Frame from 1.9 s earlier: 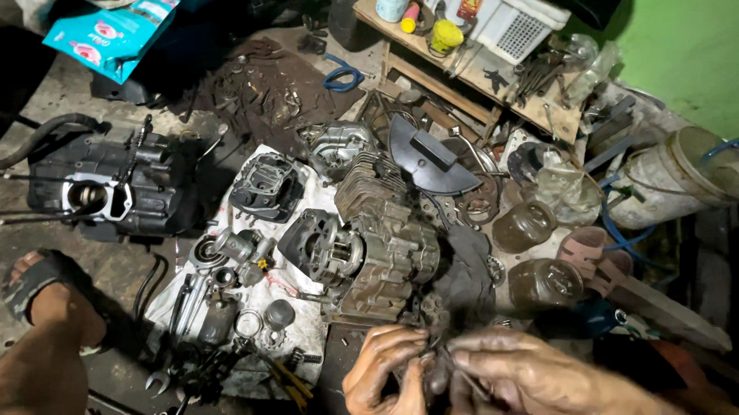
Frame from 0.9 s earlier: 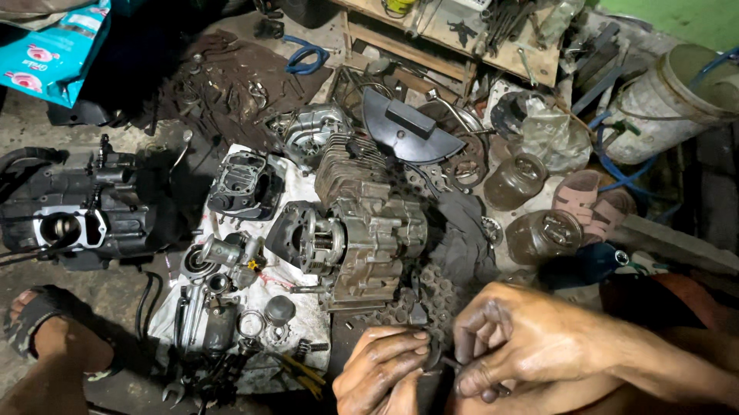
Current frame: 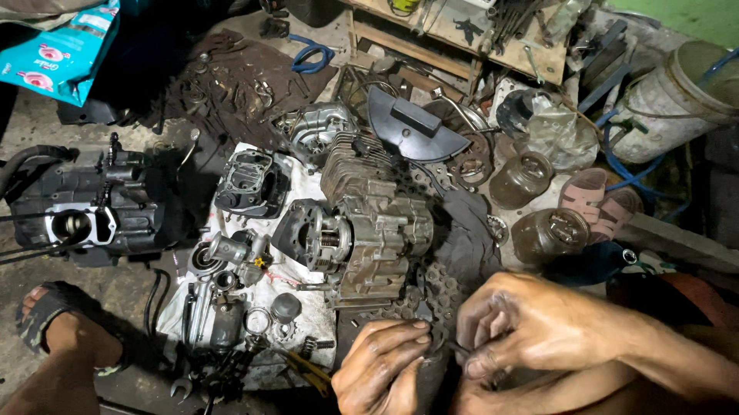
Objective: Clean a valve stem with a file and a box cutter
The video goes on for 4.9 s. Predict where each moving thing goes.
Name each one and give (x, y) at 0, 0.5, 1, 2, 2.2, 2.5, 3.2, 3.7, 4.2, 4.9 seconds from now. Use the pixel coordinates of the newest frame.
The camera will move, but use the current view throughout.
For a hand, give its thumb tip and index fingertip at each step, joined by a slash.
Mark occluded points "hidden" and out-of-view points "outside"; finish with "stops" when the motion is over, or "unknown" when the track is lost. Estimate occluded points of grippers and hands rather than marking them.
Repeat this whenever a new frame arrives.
metal engine valve: (454, 347) (450, 337) (453, 339) (435, 339) (436, 335) (432, 328) (436, 335) (436, 326) stops
left hand: (429, 343)/(427, 342) (428, 340)/(427, 342) (423, 338)/(424, 338) (393, 332)/(397, 334) (397, 337)/(401, 332) (398, 337)/(402, 332) (406, 339)/(405, 331) (409, 333)/(409, 329) (415, 334)/(414, 333) (421, 338)/(418, 335)
right hand: (468, 376)/(474, 366) (463, 360)/(461, 339) (459, 365)/(467, 349) (447, 353)/(449, 358) (446, 363)/(461, 350) (450, 340)/(449, 334) (447, 360)/(456, 345) (442, 337)/(459, 329) (448, 339)/(458, 333) (458, 336)/(453, 325)

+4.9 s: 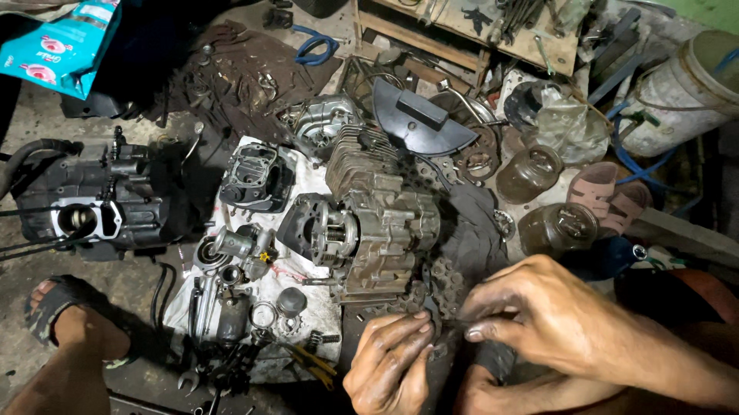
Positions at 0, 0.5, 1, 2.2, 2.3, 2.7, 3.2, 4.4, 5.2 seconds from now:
metal engine valve: (453, 325) (458, 328) (447, 329) (444, 327) (443, 324) (446, 324) (442, 323) (431, 319) (438, 322)
left hand: (434, 335)/(431, 333) (439, 337)/(436, 334) (409, 324)/(413, 325) (403, 324)/(410, 326) (403, 324)/(408, 327) (417, 334)/(418, 329) (415, 326)/(415, 326) (395, 326)/(399, 327) (409, 326)/(411, 326)
right hand: (470, 333)/(465, 322) (475, 339)/(470, 328) (459, 342)/(469, 369) (467, 343)/(455, 314) (454, 338)/(462, 368) (451, 343)/(497, 332) (465, 336)/(466, 314) (440, 339)/(441, 322) (449, 335)/(464, 335)

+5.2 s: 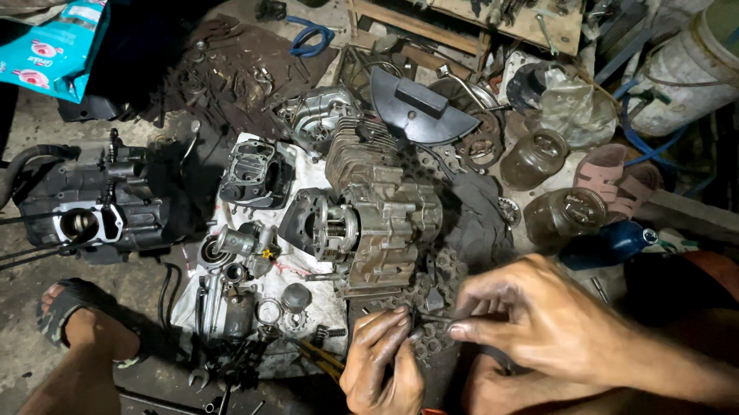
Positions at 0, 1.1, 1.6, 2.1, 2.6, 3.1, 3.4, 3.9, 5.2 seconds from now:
metal engine valve: (436, 319) (432, 317) (458, 293) (454, 322) (443, 331) (421, 342) (423, 346) (417, 348) (409, 351)
left hand: (407, 324)/(409, 324) (409, 326)/(408, 332) (327, 291)/(327, 287) (341, 311)/(338, 316) (346, 315)/(354, 316) (367, 354)/(390, 321) (379, 359)/(392, 322) (384, 360)/(400, 323) (385, 361)/(404, 332)
right hand: (448, 332)/(464, 331) (443, 331)/(451, 337) (458, 286)/(447, 316) (445, 314)/(436, 298) (425, 340)/(421, 338) (435, 352)/(425, 334) (434, 359)/(421, 343) (441, 360)/(422, 342) (427, 360)/(418, 345)

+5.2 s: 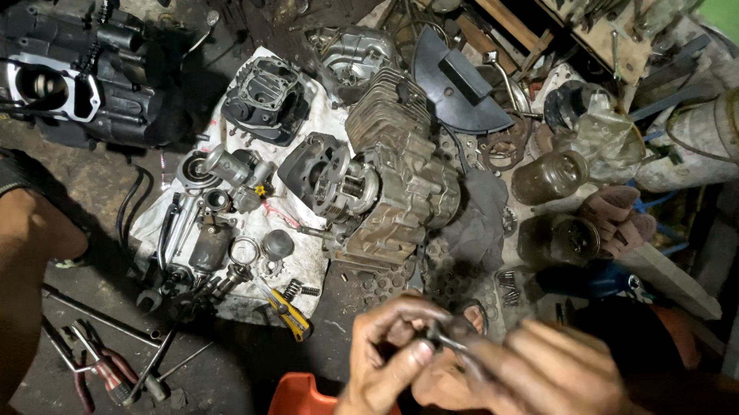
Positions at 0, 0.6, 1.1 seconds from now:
metal engine valve: (453, 344) (324, 227) (211, 239)
left hand: (428, 348)/(448, 320) (319, 268)/(323, 268) (233, 252)/(239, 235)
right hand: (472, 358)/(462, 338) (457, 331)/(465, 322) (409, 313)/(406, 303)

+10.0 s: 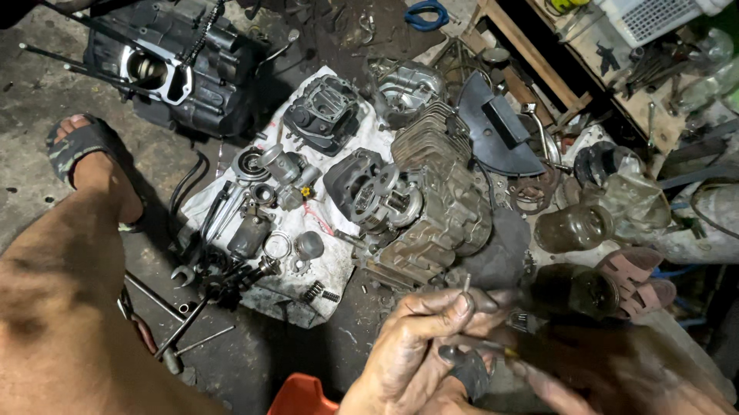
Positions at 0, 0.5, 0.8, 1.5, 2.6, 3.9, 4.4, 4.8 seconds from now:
yellow box cutter: (499, 349) (500, 365) (502, 354) (502, 360) (509, 378) (503, 367) (506, 375) (502, 369)
left hand: (471, 305)/(506, 301) (475, 316)/(501, 298) (477, 319)/(500, 307) (478, 321)/(500, 299) (467, 309)/(486, 294) (455, 303)/(482, 294) stops
right hand: (538, 377)/(497, 341) (533, 381)/(495, 347) (531, 382)/(489, 345) (533, 382)/(502, 349) (537, 394)/(488, 351) (541, 385)/(487, 345) (536, 394)/(485, 337) (536, 385)/(489, 335)

